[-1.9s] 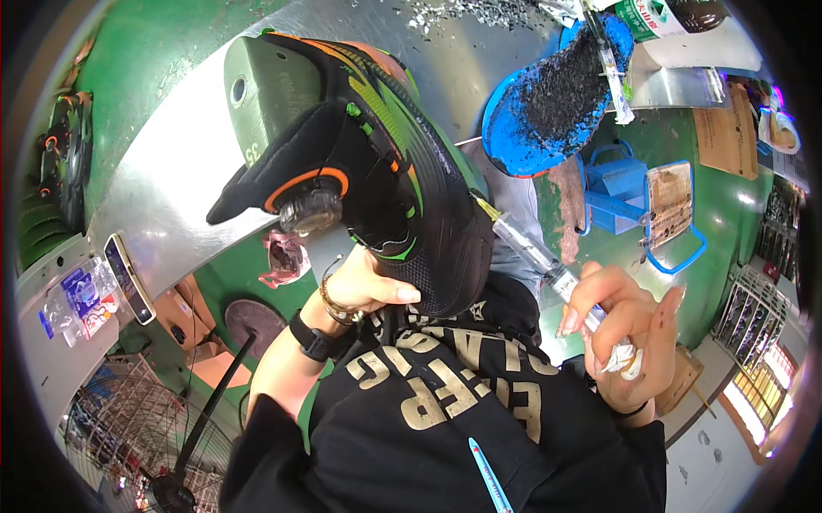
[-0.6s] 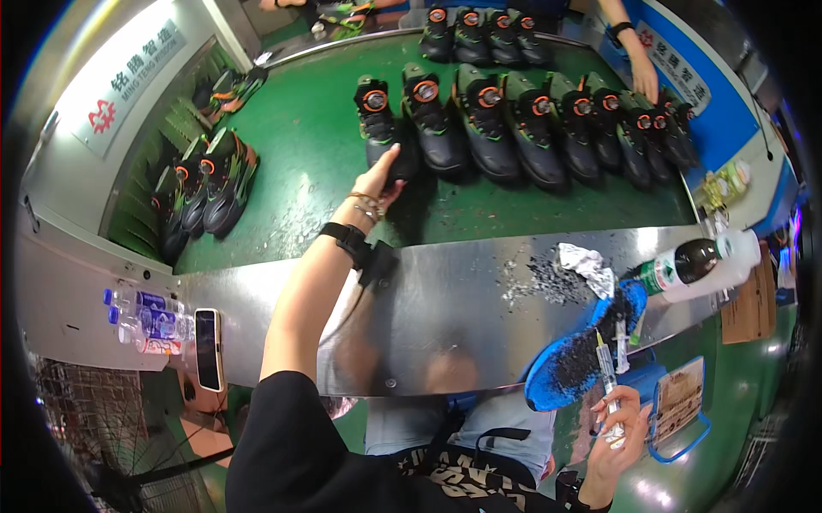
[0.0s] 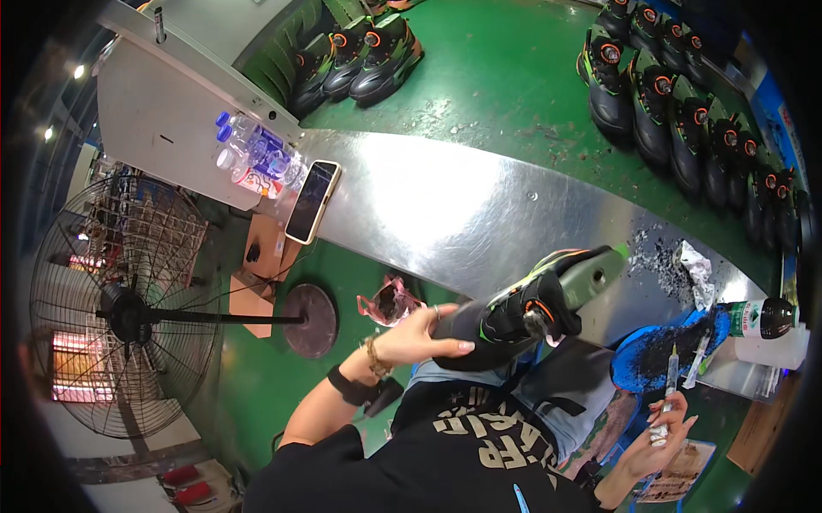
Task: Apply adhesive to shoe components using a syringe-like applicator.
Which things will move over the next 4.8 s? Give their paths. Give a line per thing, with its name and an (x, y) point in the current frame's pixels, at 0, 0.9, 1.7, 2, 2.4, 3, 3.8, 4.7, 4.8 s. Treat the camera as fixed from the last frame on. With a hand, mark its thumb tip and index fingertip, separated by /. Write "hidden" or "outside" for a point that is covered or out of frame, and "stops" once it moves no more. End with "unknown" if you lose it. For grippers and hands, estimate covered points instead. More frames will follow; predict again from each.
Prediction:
black and green sneaker on a last: (520, 318) (528, 297) (484, 305) (485, 303) (498, 278) (545, 304) (521, 274) (551, 313) (558, 314)
syringe with clear adhesive: (669, 389) (667, 375) (629, 356) (626, 365) (642, 352) (646, 345) (646, 316) (635, 403) (633, 412)
left hand: (472, 343)/(474, 312) (474, 239)/(475, 207) (420, 217)/(427, 194) (423, 212)/(427, 193) (445, 195)/(444, 181) (483, 365)/(516, 333) (442, 305)/(498, 309) (510, 391)/(549, 355) (515, 392)/(551, 355)
right hand: (693, 419)/(660, 426) (681, 438)/(645, 438) (682, 411)/(616, 439) (690, 418)/(621, 443) (683, 397)/(624, 424) (684, 391)/(628, 409) (699, 331)/(666, 363) (674, 445)/(604, 476) (671, 457)/(597, 486)

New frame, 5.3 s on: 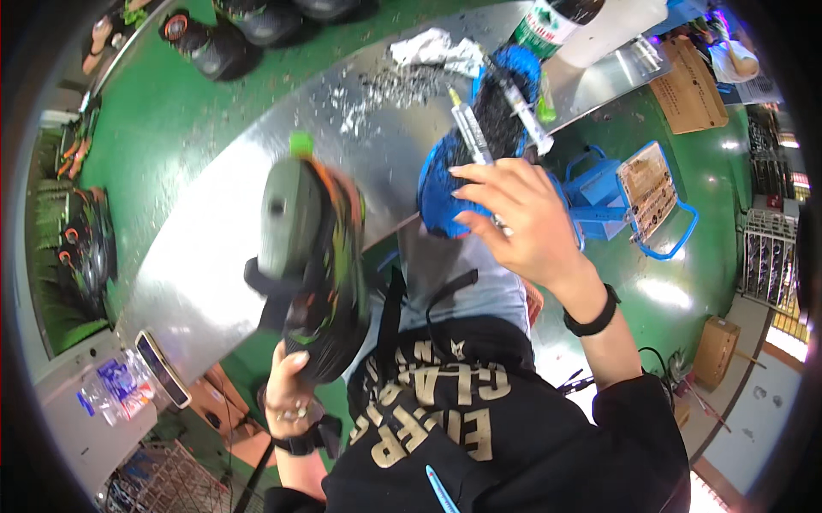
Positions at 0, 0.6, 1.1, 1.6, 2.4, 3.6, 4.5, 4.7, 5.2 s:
black and green sneaker on a last: (315, 263) (280, 311) (280, 285) (305, 233) (283, 216) (278, 256) (335, 250) (344, 240) (352, 230)
syringe with clear adhesive: (478, 147) (461, 159) stops
syringe with black adhesive: (520, 109) (513, 92) (563, 180) (482, 188) (394, 189) (442, 248) (542, 236) (493, 284) (480, 277)
left hand: (301, 359)/(311, 320) (181, 330)/(165, 293) (228, 242)/(177, 159) (353, 196)/(316, 85) (221, 150)/(203, 105) (174, 171)/(158, 161) (370, 349)/(390, 288) (400, 329)/(413, 268) (418, 321)/(416, 263)
right hand: (468, 224)/(473, 201) (511, 156)/(511, 130) (583, 177)/(556, 211) (694, 262)/(605, 308) (521, 255)/(489, 178) (528, 261)/(505, 285) (607, 275)/(570, 254) (612, 320)/(546, 364) (563, 303)/(527, 344)

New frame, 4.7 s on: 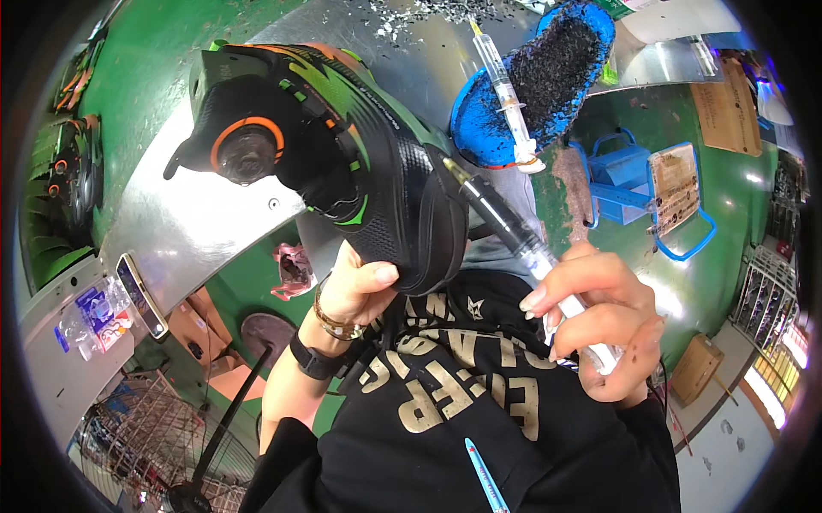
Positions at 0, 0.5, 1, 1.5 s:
black and green sneaker on a last: (340, 160) (348, 151) (359, 118) (373, 49)
syringe with black adhesive: (520, 240) (509, 230) (577, 247) (568, 196)
left hand: (391, 275)/(418, 205) (415, 269)/(422, 200) (443, 202)/(465, 129) (472, 93)/(487, 77)
right hand: (657, 322)/(560, 352) (603, 285)/(542, 322) (648, 337)/(658, 316) (639, 312)/(579, 313)

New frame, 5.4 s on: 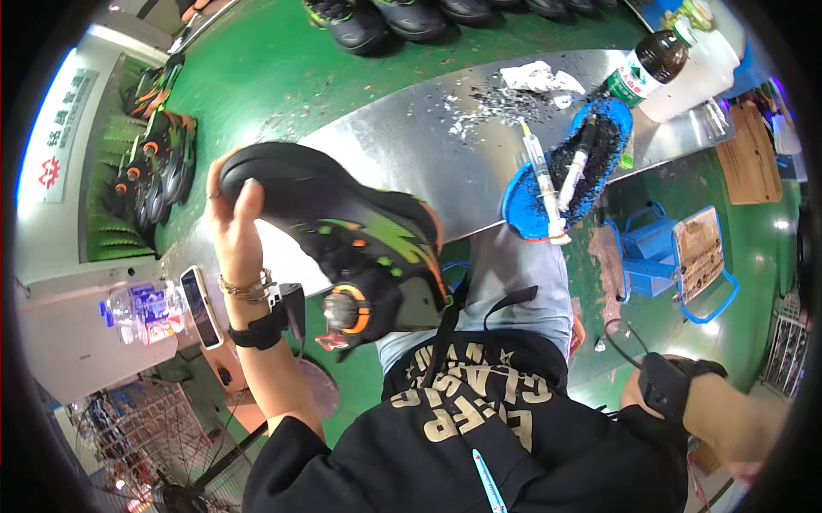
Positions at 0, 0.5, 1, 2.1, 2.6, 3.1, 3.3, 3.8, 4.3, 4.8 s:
black and green sneaker on a last: (347, 237) (324, 245) (344, 230) (419, 79) (394, 87) (387, 98) (384, 145) (355, 178) (351, 194) (348, 203)
syringe with black adhesive: (578, 164) (577, 176) (609, 204) (621, 166) (555, 168) (532, 173) (498, 190) (461, 220) (480, 239) (480, 234)
left hand: (249, 186)/(238, 156) (219, 202)/(231, 187) (240, 181)/(233, 148) (461, 146)/(450, 70) (456, 150)/(447, 67) (392, 102)/(392, 55) (320, 65)/(359, 61) (264, 87)/(315, 86) (263, 97)/(279, 90) (261, 120)/(276, 117)

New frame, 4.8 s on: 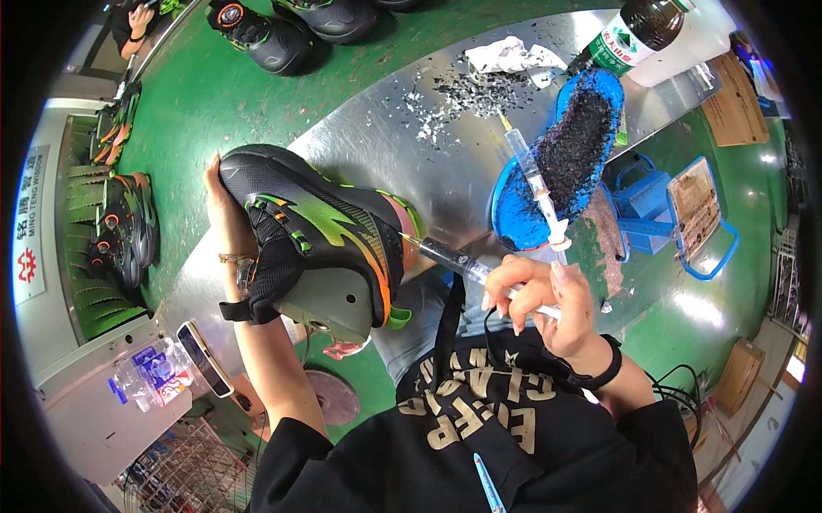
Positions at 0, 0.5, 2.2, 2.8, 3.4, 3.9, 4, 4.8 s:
black and green sneaker on a last: (321, 237) (317, 252) (330, 286) (330, 281) (331, 260) (340, 253) (368, 262) (369, 266)
syringe with clear adhesive: (533, 180) (533, 180) (496, 274) (465, 281) (479, 273) (483, 237) (482, 235) (481, 243)
syringe with black adhesive: (469, 268) (596, 173) (591, 141) stops
left hand: (209, 165)/(226, 155) (200, 207)/(229, 194) (224, 281)/(204, 269) (226, 277)/(205, 266) (223, 252)/(208, 236) (261, 318)/(295, 296) (340, 354)/(358, 302) (362, 364)/(382, 301)
right hand: (563, 265)/(516, 330) (675, 199)/(621, 230) (660, 296)/(562, 340) (618, 271)/(541, 338) (623, 252)/(549, 328) (597, 206)/(533, 288) (594, 205)/(532, 287) (601, 220)/(541, 301)

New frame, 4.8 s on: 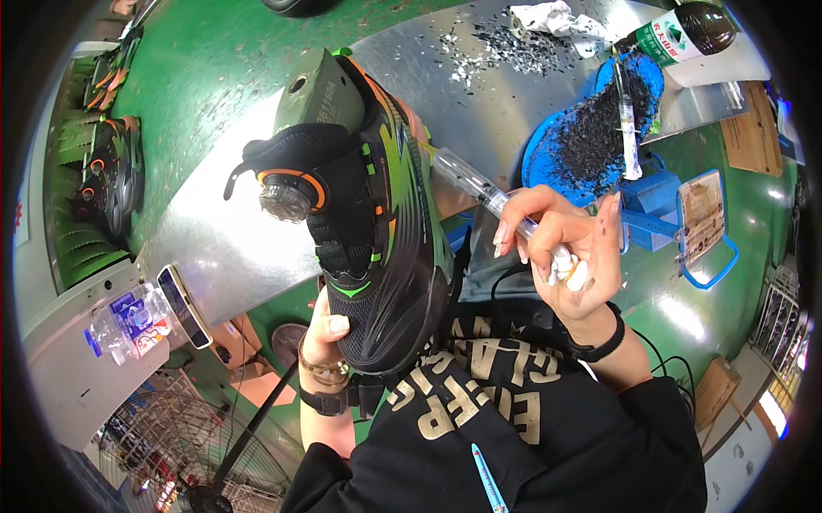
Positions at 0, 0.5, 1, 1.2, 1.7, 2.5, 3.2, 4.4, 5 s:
black and green sneaker on a last: (360, 212) (328, 212) (316, 218) (344, 227) (392, 223) (128, 141) (133, 135) stops
black and green sneaker on a last: (290, 5) (290, 5) (290, 5) (290, 5) (290, 5) (290, 5) outside (355, 241) (359, 246)
syringe with clear adhesive: (495, 200) (490, 116) (471, 104) (494, 199) (554, 301) (608, 162) (625, 162) (544, 252) (531, 239)
left hand: (341, 325)/(370, 256) (279, 299)/(339, 249) (279, 305)/(336, 250) (337, 322)/(371, 255) (431, 311)/(449, 235) (142, 162)/(148, 178) outside (236, 269)/(233, 232) (229, 266)/(226, 234)
right hand: (629, 200)/(549, 278) (576, 56)/(575, 128) (572, 12)/(570, 113) (639, 134)/(564, 255) (701, 317)/(595, 379) (732, 222)/(624, 229) (712, 210)/(633, 224) (699, 284)/(582, 335) (682, 238)/(590, 310)

